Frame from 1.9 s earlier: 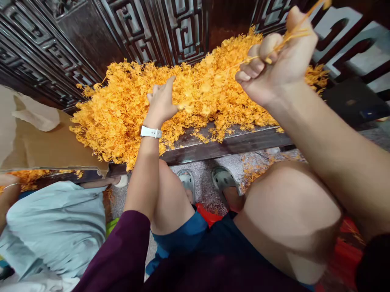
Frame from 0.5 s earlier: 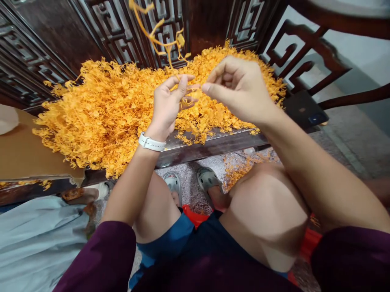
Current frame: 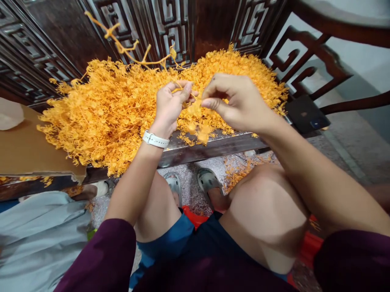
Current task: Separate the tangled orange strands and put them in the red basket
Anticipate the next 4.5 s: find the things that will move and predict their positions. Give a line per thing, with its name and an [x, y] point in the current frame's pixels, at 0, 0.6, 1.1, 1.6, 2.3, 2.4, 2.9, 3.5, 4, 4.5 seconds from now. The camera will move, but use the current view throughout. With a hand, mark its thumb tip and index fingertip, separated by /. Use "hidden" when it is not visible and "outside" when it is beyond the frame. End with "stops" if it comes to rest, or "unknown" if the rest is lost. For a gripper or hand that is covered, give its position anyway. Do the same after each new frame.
orange branched sprig: [152, 62] [126, 48] [155, 54] [139, 67] [160, 62] [166, 60] [134, 58] [175, 76] [172, 84] [161, 90]
left hand: [194, 83]/[191, 85] [167, 63]/[164, 75] [202, 78]/[197, 84] [163, 79]/[165, 85] [188, 84]/[189, 89] [189, 82]/[189, 87] [158, 71]/[159, 77] [190, 83]/[187, 83] [181, 92]/[173, 81] [162, 81]/[159, 82]
right hand: [198, 104]/[205, 108] [280, 15]/[259, 50] [196, 103]/[213, 112] [231, 69]/[234, 69] [184, 129]/[203, 131] [192, 111]/[210, 114] [224, 61]/[225, 92] [205, 78]/[207, 87] [181, 124]/[197, 127] [177, 163]/[180, 160]

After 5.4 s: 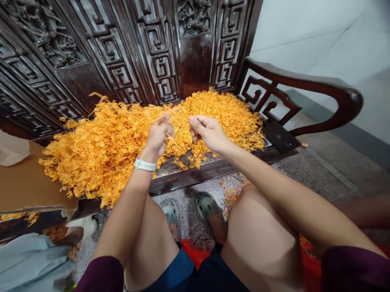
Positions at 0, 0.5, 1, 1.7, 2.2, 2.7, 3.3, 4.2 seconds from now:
orange branched sprig: [149, 123] [154, 121] [163, 124] [144, 123] [164, 128] [169, 130] [146, 127] hidden
left hand: [169, 108]/[173, 108] [189, 126]/[189, 123] [203, 138]/[198, 134] [153, 117]/[147, 117] [173, 120]/[170, 118] [180, 124]/[175, 124] [151, 115]/[147, 120] unknown
right hand: [187, 113]/[194, 129] [187, 129]/[197, 133] [195, 122]/[202, 136] [197, 188]/[199, 185] [189, 124]/[192, 117] [185, 127]/[189, 133] [189, 114]/[183, 124] [190, 110]/[179, 127]

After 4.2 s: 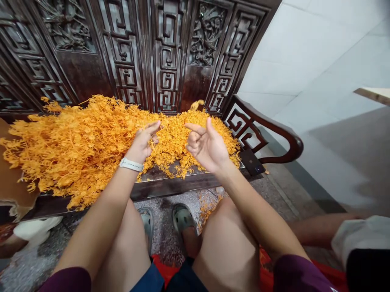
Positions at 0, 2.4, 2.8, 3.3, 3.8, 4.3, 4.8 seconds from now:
orange branched sprig: hidden [210, 129] [204, 157] [192, 161] [168, 151] [186, 152] [191, 157]
right hand: [198, 126]/[184, 137] [218, 141]/[220, 143] [213, 152]/[213, 158] [205, 156]/[203, 162] [214, 185]/[206, 186] [202, 154]/[200, 155] [192, 159]/[190, 161]

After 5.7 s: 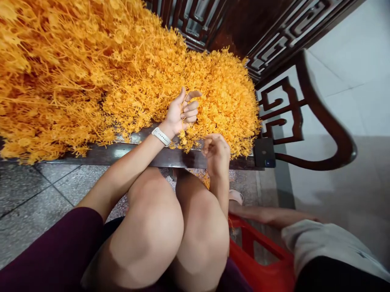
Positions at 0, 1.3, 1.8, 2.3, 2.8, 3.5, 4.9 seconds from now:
orange branched sprig: [188, 109] [198, 126] [189, 112] [189, 118] [187, 115] [191, 115] [176, 100]
left hand: [182, 87]/[199, 92] [198, 94]/[209, 113] [183, 87]/[198, 98] [186, 91]/[196, 104] [181, 87]/[194, 100] [188, 91]/[200, 99] [174, 72]/[184, 83]
right hand: [211, 133]/[208, 137] [203, 139]/[202, 148] [234, 136]/[218, 141] [190, 148]/[192, 160] [221, 132]/[213, 135] [200, 140]/[199, 142] [202, 171]/[198, 172]

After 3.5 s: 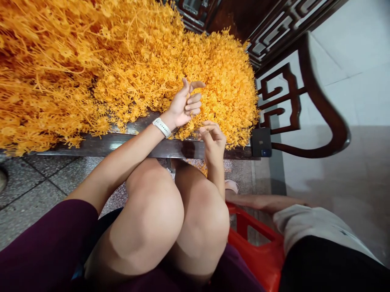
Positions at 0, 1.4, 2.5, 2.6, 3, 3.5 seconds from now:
orange branched sprig: [191, 104] [175, 86] [255, 139] [303, 162] [292, 255] hidden
left hand: [188, 77]/[200, 85] [173, 54]/[184, 67] [205, 137]/[222, 144] [202, 127]/[223, 132] [193, 116]/[210, 127] [160, 145]/[161, 141]
right hand: [200, 129]/[199, 131] [203, 160]/[199, 161] [251, 142]/[245, 142] [290, 163]/[285, 164] [313, 248]/[302, 238] [278, 217]/[276, 229]

